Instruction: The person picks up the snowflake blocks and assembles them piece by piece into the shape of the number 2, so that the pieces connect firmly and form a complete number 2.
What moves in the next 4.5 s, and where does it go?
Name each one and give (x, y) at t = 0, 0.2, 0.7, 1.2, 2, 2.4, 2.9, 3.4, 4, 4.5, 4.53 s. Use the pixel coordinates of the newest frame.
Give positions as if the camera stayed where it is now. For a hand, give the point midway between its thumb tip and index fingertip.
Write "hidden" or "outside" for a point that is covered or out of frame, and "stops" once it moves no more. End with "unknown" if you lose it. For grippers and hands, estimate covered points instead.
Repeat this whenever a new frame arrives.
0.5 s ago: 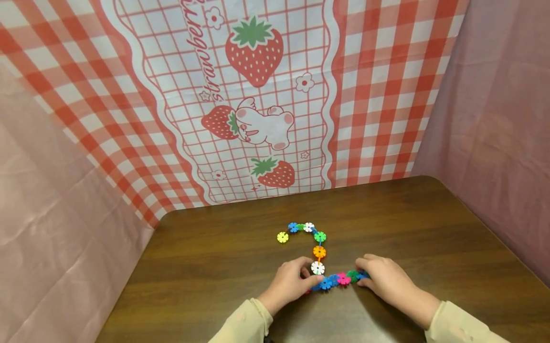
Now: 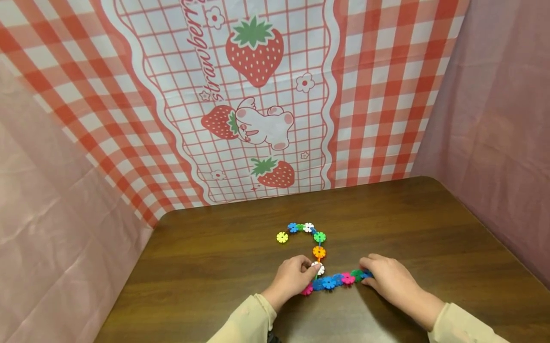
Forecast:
straight strip of snowflake blocks: (347, 278) (350, 278) (352, 277) (347, 277) (354, 275) (354, 274) (355, 274) stops
pink snowflake block: (307, 289) (307, 289) (307, 289) (307, 289) (307, 289) (310, 292) (318, 287) (319, 287) (320, 296) (319, 288) (319, 288)
left hand: (321, 266) (322, 268) (318, 266) (321, 262) (313, 269) (315, 293) (322, 290) (327, 287) (326, 295) (324, 288) (325, 288)
right hand: (366, 277) (368, 277) (371, 277) (344, 280) (336, 282) (337, 281) (339, 281) stops

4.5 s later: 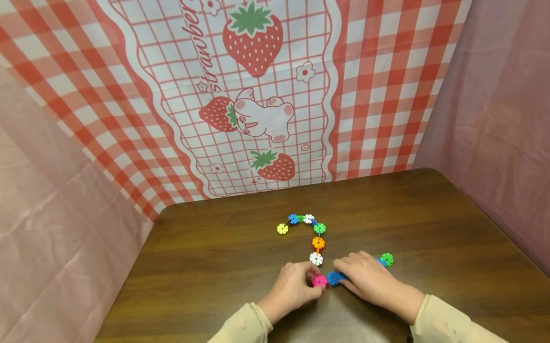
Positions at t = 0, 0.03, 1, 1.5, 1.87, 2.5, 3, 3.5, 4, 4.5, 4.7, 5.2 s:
curved hook-shaped chain of snowflake blocks: (320, 229) (320, 229) (320, 229) (320, 229) (320, 229) (318, 224) (316, 222) (293, 223) (282, 222) (277, 226) stops
pink snowflake block: (320, 281) (320, 281) (313, 285) (306, 283) (310, 270) (333, 257) (338, 257) (335, 262) (322, 275) (323, 274) stops
left hand: (325, 282) (326, 281) (322, 283) (315, 285) (319, 270) (322, 240) (323, 237) (310, 239) (302, 238) stops
right hand: (343, 277) (343, 277) (341, 277) (330, 259) (318, 263) (338, 254) (342, 257) (338, 260) (325, 274) (324, 272) stops

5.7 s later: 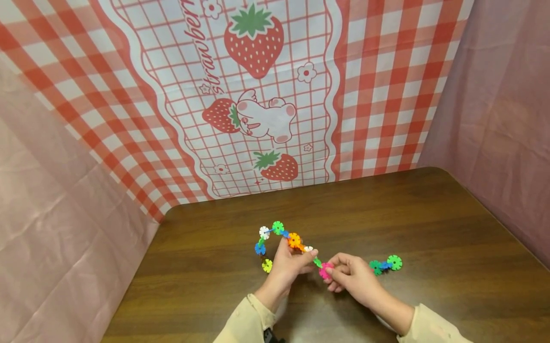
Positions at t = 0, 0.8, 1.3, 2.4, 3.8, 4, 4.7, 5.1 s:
curved hook-shaped chain of snowflake blocks: (278, 228) (277, 229) (274, 229) (280, 228) (293, 224) (292, 224) (303, 231) (319, 240)
straight strip of snowflake blocks: (371, 269) (371, 269) (371, 269) (362, 271) (345, 250) (342, 251) (349, 265) (352, 274)
pink snowflake block: (327, 271) (324, 272) (321, 273) (315, 279) (321, 284) (321, 284) (321, 294) (321, 301)
left hand: (314, 244) (314, 252) (311, 251) (310, 254) (319, 255) (319, 256) (325, 262) (328, 267)
right hand: (329, 268) (327, 268) (337, 265) (345, 276) (337, 268) (335, 267) (340, 282) (341, 290)

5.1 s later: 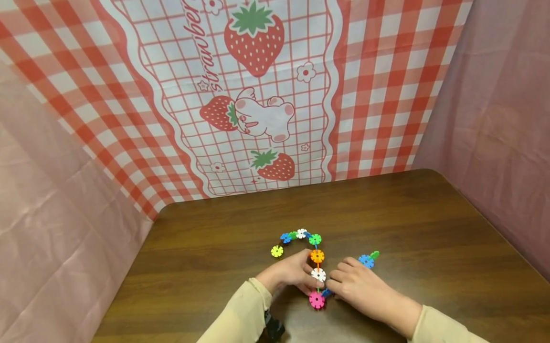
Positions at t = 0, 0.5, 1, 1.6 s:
curved hook-shaped chain of snowflake blocks: (315, 239) (324, 241) (334, 244) (340, 245)
left hand: (324, 267) (327, 275) stops

